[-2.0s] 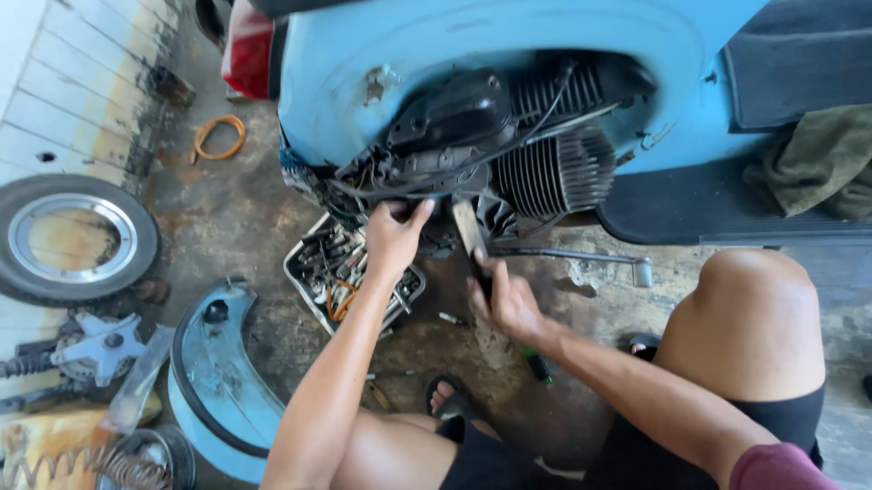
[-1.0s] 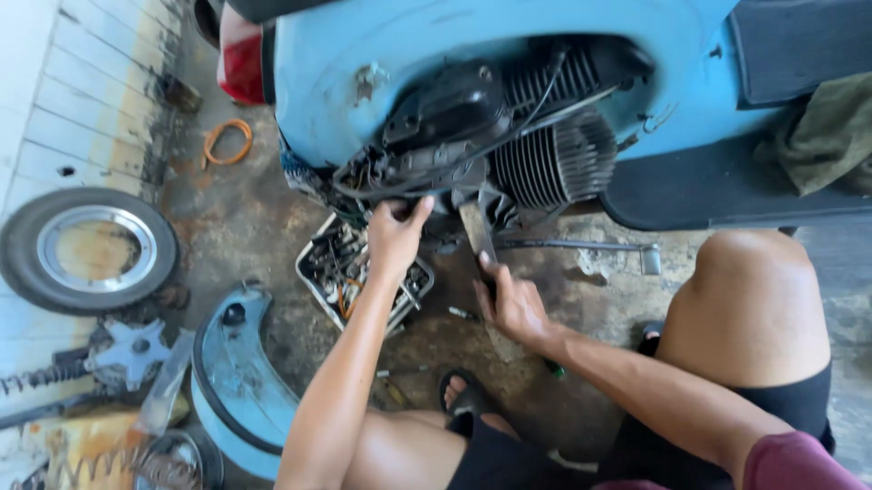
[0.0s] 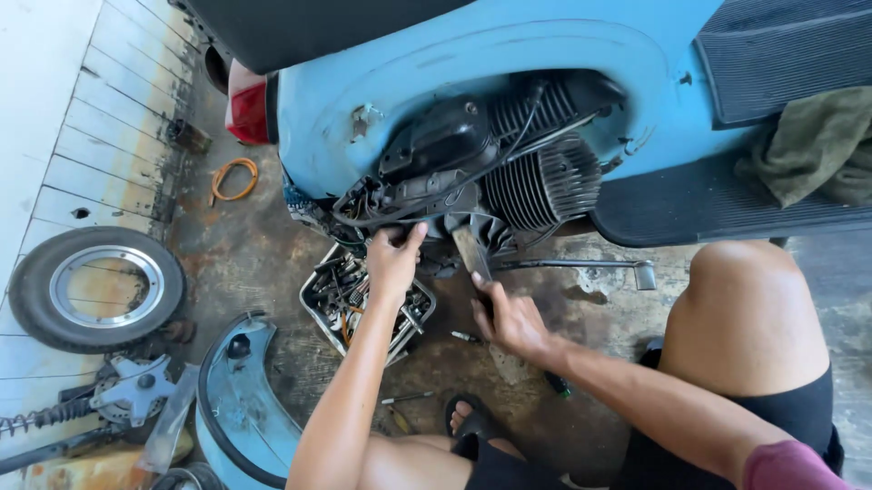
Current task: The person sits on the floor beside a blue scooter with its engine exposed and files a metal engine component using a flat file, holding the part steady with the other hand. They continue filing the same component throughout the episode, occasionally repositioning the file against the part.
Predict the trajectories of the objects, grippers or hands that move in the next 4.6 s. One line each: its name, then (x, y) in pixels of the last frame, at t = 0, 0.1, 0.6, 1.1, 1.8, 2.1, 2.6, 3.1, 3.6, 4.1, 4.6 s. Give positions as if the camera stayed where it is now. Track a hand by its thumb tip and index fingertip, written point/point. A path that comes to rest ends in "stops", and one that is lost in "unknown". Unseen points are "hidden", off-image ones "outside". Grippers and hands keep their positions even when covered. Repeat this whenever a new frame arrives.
flat metal file: (476, 265) (466, 252) (470, 264) (487, 258) (496, 266) (494, 272) (492, 247) (490, 260) (482, 252) (493, 280) (484, 265)
left hand: (423, 228)/(409, 238) (423, 230)/(410, 240) (418, 226)/(405, 237) (443, 223)/(419, 232) (438, 222)/(431, 230) (440, 220)/(435, 230) (430, 219)/(427, 227) (428, 216)/(428, 229) (429, 219)/(427, 229) (431, 225)/(429, 233) (428, 224)/(425, 236)
right hand: (480, 304)/(481, 287) (475, 291)/(474, 269) (479, 303)/(480, 283) (481, 301)/(489, 282) (490, 302)/(506, 272) (496, 296)/(487, 303) (491, 278)/(489, 299) (491, 286)/(491, 309) (482, 281)/(485, 300) (494, 304)/(489, 322) (486, 290)/(482, 311)

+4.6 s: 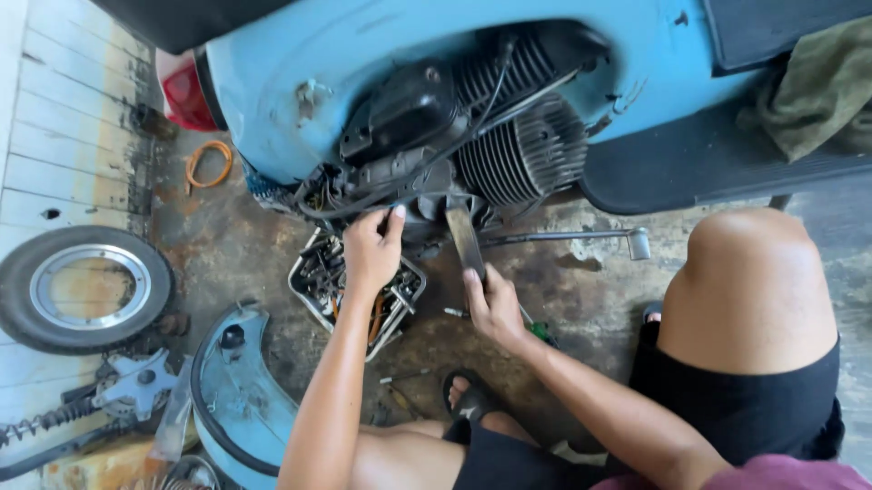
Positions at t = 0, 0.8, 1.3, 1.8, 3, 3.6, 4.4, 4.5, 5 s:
flat metal file: (467, 246) (472, 232) (474, 237) (470, 232) (470, 231) (473, 237) (474, 230) (475, 243) (473, 229)
right hand: (470, 273)/(468, 295) (474, 260)/(465, 285) (476, 269)/(466, 290) (468, 263)/(466, 280) (468, 260)/(466, 274) (472, 268)/(470, 282) (470, 260)/(470, 275) (473, 273)/(471, 285) (468, 259)/(471, 270)

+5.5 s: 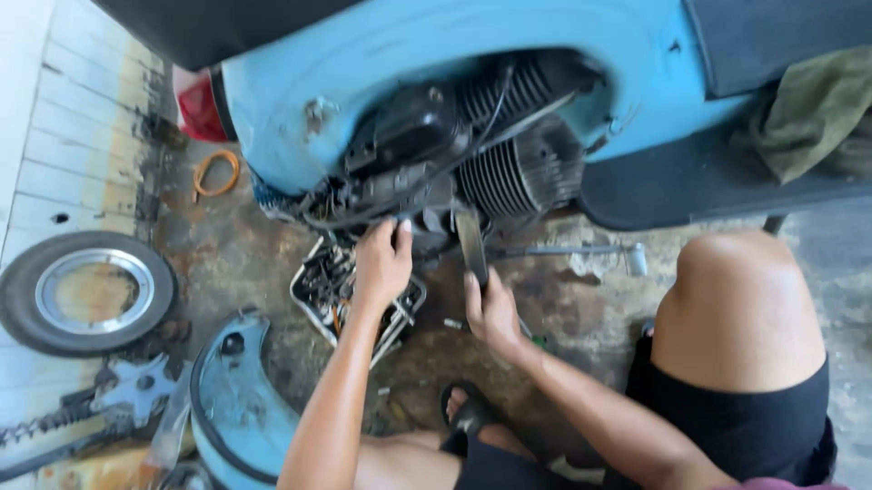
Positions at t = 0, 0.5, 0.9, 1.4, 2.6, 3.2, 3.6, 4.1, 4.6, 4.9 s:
flat metal file: (473, 249) (473, 256) (471, 249) (474, 254) (505, 291) (461, 257) (458, 242) (462, 260) (454, 236) (443, 251)
right hand: (474, 270)/(472, 289) (467, 285)/(472, 298) (467, 279)/(469, 296) (469, 283)/(473, 300) (497, 310)/(484, 314) (465, 286)/(472, 298) (457, 275)/(469, 284) (464, 296)/(472, 305) (454, 272)/(465, 273) (449, 288)/(461, 290)

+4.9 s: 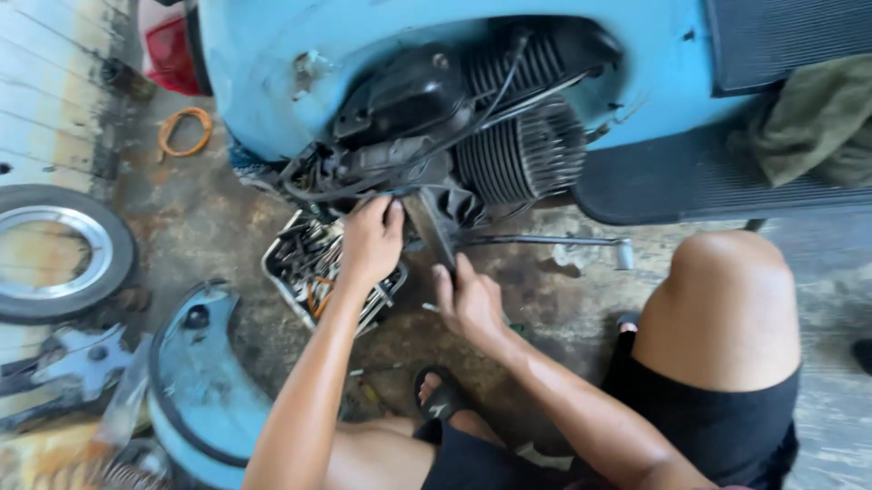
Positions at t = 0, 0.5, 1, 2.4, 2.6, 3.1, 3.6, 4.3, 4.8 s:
flat metal file: (432, 234) (444, 214) (459, 250) (450, 233) (451, 236) (446, 218) (451, 238) (451, 246) (444, 222)
right hand: (437, 273)/(449, 275) (446, 249)/(458, 256) (456, 283)/(465, 278) (446, 267)/(457, 279) (443, 274)/(455, 277) (435, 257)/(449, 262) (445, 273)/(455, 281) (447, 279)/(456, 281) (436, 262)/(451, 261)

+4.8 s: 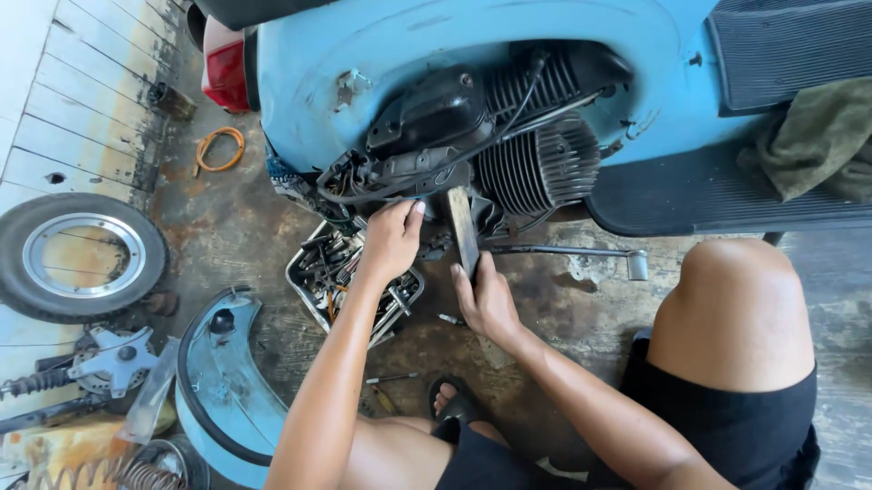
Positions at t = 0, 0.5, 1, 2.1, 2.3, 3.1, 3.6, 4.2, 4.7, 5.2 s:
flat metal file: (465, 233) (470, 236) (471, 243) (517, 255) (520, 251) (514, 257) (519, 249) (472, 247) (473, 233) (533, 240)
left hand: (422, 208)/(424, 207) (424, 208)/(425, 212) (422, 206)/(422, 207) (430, 210)/(424, 211) (432, 209)/(429, 213) (431, 208)/(427, 211) (460, 212)/(412, 196) (410, 208)/(398, 214) (414, 210)/(406, 224) (411, 208)/(406, 218)
right hand: (456, 270)/(470, 271) (457, 268)/(483, 259) (460, 277)/(486, 266) (501, 281)/(508, 282) (506, 277)/(505, 280) (491, 287)/(508, 275) (502, 277)/(503, 278) (478, 279)/(479, 287) (470, 269)/(479, 278) (517, 270)/(503, 269)

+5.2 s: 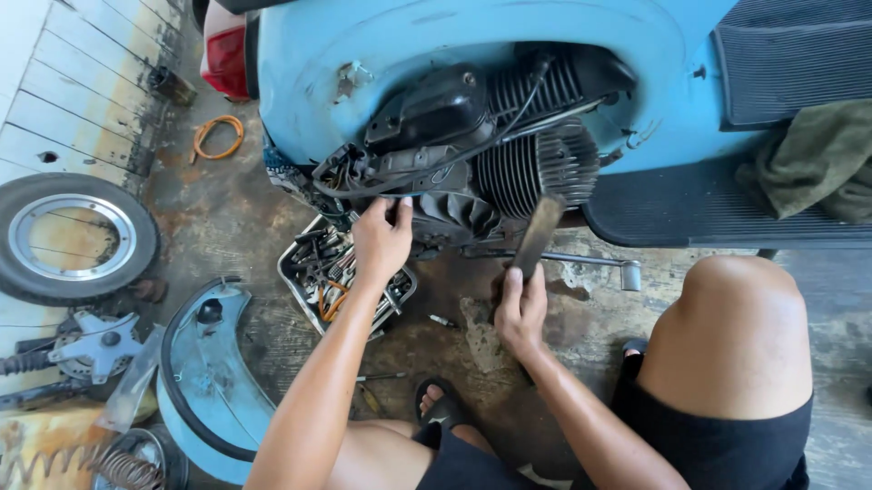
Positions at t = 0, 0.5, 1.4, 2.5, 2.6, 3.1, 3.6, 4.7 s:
flat metal file: (535, 240) (543, 249) (464, 239) (466, 227) (472, 239) (466, 227) (463, 227) (470, 238)
left hand: (410, 203)/(405, 213) (413, 207)/(411, 214) (420, 210)/(420, 217) (421, 201)/(418, 209) (421, 202)/(420, 212) (425, 207)/(422, 217) (422, 208)/(422, 226) (423, 216)/(420, 229)
right hand: (517, 271)/(503, 269) (528, 276)/(514, 272) (466, 278)/(477, 283) (464, 267)/(478, 269) (473, 276)/(488, 281) (465, 267)/(479, 260) (466, 266)/(470, 272) (469, 277)/(481, 277)

